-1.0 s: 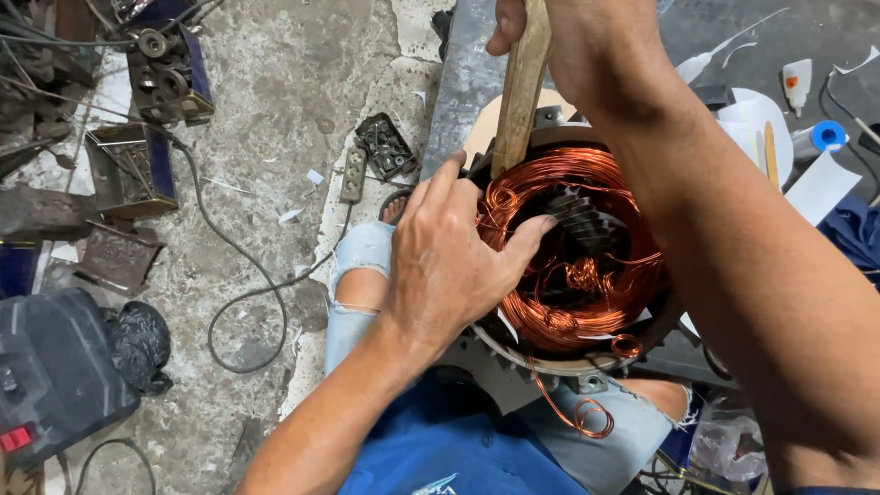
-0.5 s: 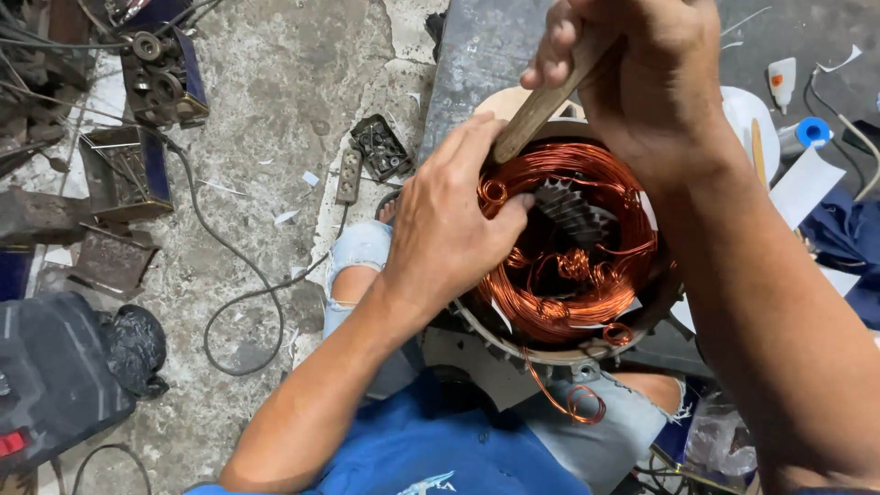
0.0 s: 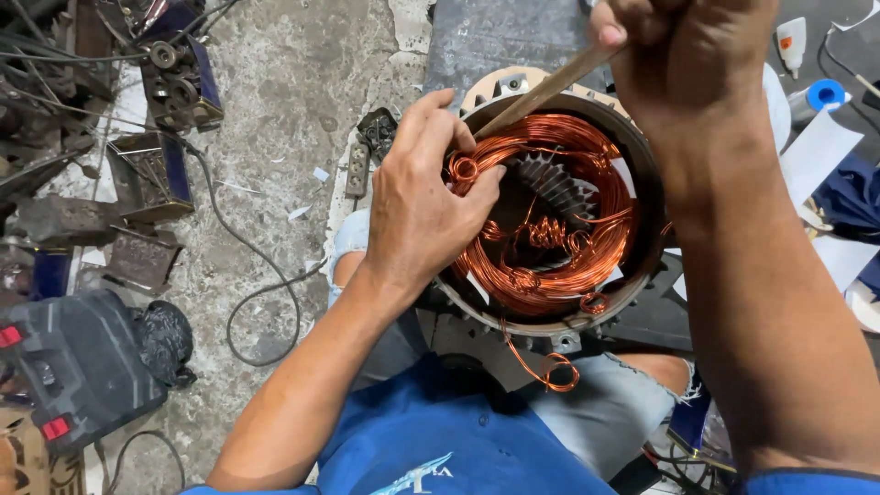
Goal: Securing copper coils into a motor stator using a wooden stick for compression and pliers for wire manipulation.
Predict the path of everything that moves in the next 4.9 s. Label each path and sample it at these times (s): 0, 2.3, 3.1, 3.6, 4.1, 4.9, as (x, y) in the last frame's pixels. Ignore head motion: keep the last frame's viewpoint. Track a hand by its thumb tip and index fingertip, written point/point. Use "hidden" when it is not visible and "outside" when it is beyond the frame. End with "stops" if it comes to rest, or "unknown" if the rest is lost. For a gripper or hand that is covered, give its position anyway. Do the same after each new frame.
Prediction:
flat wooden stick: (577, 69) hidden hidden (693, 82) hidden hidden
motor stator with copper coils: (547, 213) (496, 192) (514, 202) (538, 220) (551, 217) (550, 222)
left hand: (493, 170)/(467, 148) (474, 164)/(435, 125) (490, 154)/(477, 87) (484, 157)/(501, 164) (483, 173)/(472, 169) (483, 179)/(484, 145)

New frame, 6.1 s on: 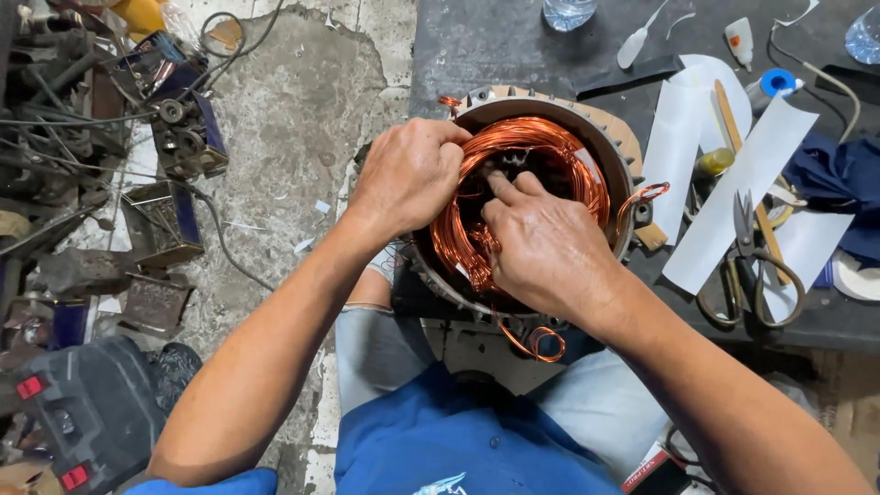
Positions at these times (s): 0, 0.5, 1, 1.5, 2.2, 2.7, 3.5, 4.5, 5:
motor stator with copper coils: (517, 206) (518, 204) (519, 207) (518, 205) (522, 201) (512, 201) (494, 205) (512, 208) (514, 193)
left hand: (443, 147)/(475, 142) (447, 157)/(479, 151) (451, 159)/(478, 158) (424, 122)/(435, 116) (438, 95)/(485, 90) (370, 201)/(389, 157) (400, 224)/(409, 207) (412, 226)/(416, 241) (426, 245)/(439, 261)
right hand: (504, 251)/(498, 235) (499, 234)/(490, 218) (483, 251)/(485, 222) (522, 261)/(494, 222) (621, 244)/(666, 196) (604, 158)/(593, 98) (449, 258)/(461, 227) (618, 227)/(636, 182) (635, 186)/(631, 139)

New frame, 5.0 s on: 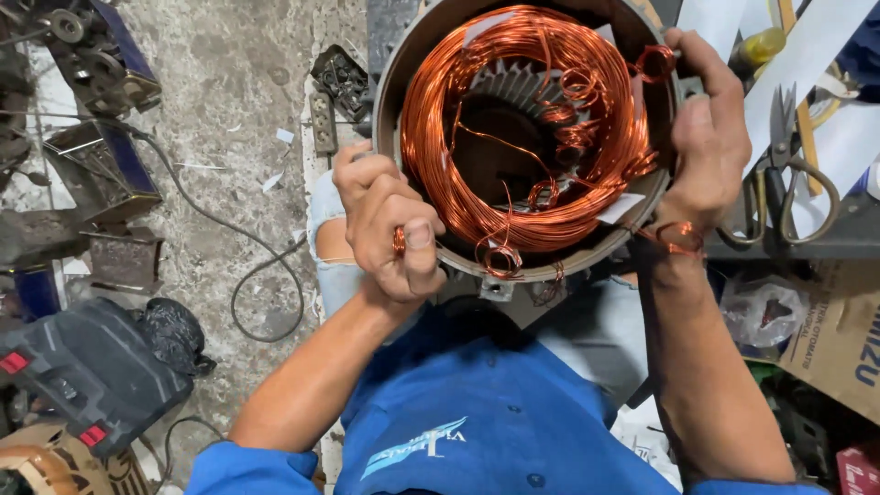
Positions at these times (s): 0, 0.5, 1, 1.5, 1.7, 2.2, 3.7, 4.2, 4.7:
flat wooden stick: (692, 160) (692, 160) (692, 160) (731, 134) (749, 123) (802, 89) outside (810, 258) (741, 318)
motor stator with copper coils: (525, 131) (518, 127) (526, 127) (542, 134) (541, 138) (526, 136) stops
left hand: (416, 224)/(433, 232) (562, 281)/(547, 275) (538, 270)/(561, 275) (504, 243)/(509, 222) (509, 241)/(523, 229) (563, 376)/(570, 325) (806, 401)/(756, 286) (556, 402)/(537, 363) (540, 399)/(524, 370)
right hand: (694, 113)/(686, 38) outside (796, 180)/(820, 161) (660, 126)/(648, 118) (669, 116)/(662, 119) (794, 207)/(771, 232) outside unknown

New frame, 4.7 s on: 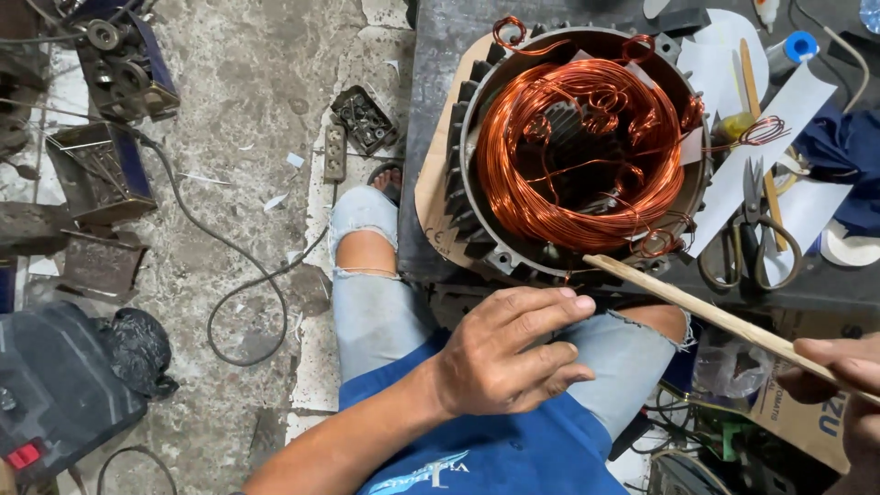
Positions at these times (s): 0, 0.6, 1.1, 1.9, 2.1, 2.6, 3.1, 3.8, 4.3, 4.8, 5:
flat wooden stick: (743, 330) (771, 361) (781, 354) outside outside outside (730, 413) (673, 423) (704, 407) (740, 387) (757, 379)
left hand: (592, 373)/(572, 352) (533, 216)/(547, 208) (509, 226)/(530, 204) (535, 239)/(556, 220) (535, 237)/(559, 223) (535, 234)/(557, 223) (532, 232)/(557, 221) (513, 225)/(549, 205) (521, 216)/(536, 209) (588, 348)/(596, 301) (582, 337)/(590, 311)
right hand: (846, 382)/(827, 342) (791, 460)/(768, 377) (818, 444)/(808, 389) (703, 456)/(684, 394) (710, 461)/(679, 393) (731, 433)/(655, 368) (674, 404)/(636, 314) (642, 435)/(631, 344) unknown

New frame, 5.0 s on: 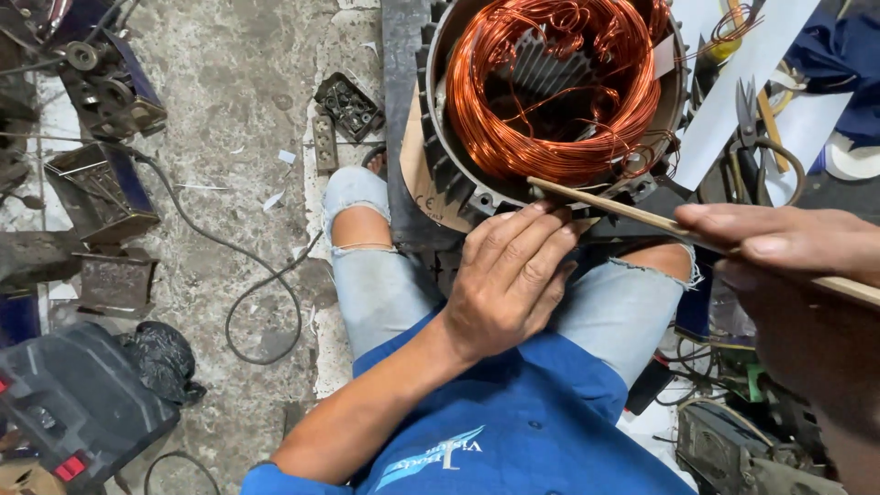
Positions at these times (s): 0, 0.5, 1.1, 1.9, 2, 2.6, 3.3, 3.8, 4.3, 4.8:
flat wooden stick: (722, 245) (680, 340) (629, 359) (654, 343) (647, 348) (621, 353) (614, 331) (583, 345) (579, 358) (654, 345)
left hand: (568, 264)/(572, 235) (555, 283)/(555, 246) (550, 271)/(553, 250) (594, 316)/(566, 246) (593, 316)/(564, 246) (622, 295)/(614, 267) (628, 262)/(602, 276) (626, 288)/(572, 295) (618, 290)/(570, 299) (659, 246)/(602, 267)
right hand: (733, 265)/(756, 251) (632, 323)/(612, 301) (593, 352)/(571, 321) (651, 440)/(670, 426) (637, 453)/(650, 424) (608, 484)/(590, 417) (582, 444)/(593, 404) (554, 473)/(558, 418) (544, 467)/(552, 417) (664, 402)/(639, 391)

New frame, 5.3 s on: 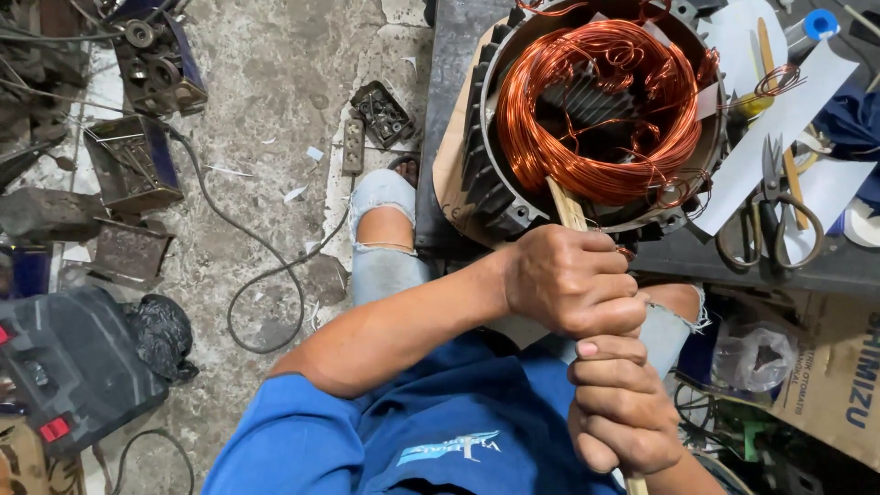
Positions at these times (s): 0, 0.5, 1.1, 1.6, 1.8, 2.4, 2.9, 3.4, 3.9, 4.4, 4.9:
flat wooden stick: (602, 337) (638, 334) (574, 334) (565, 336) (564, 342) (541, 345) (546, 348) (597, 351) (585, 348) (578, 384) (568, 360)
motor stator with copper coils: (595, 115) (595, 115) (595, 115) (608, 118) (608, 121) (605, 122) (608, 126) (610, 129) (614, 128) (609, 128) (604, 122)
left hand: (649, 300)/(610, 308) (658, 273)/(611, 280) (607, 307)/(577, 305) (540, 158)/(584, 127) (548, 165)/(577, 130) (557, 154)/(589, 140) (546, 166)/(594, 145) (561, 158)/(586, 153) (560, 159)/(585, 157) (541, 172)/(579, 150) (564, 166)/(587, 152)
right hand: (610, 458)/(596, 425) (650, 399)/(634, 401) (546, 438)/(556, 414) (516, 420)/(542, 412) (514, 416)/(540, 411) (483, 400)/(518, 402) (492, 407)/(520, 404) (573, 449)/(583, 436) (541, 424)/(564, 427) (523, 430)/(540, 415) (510, 412)/(523, 410)

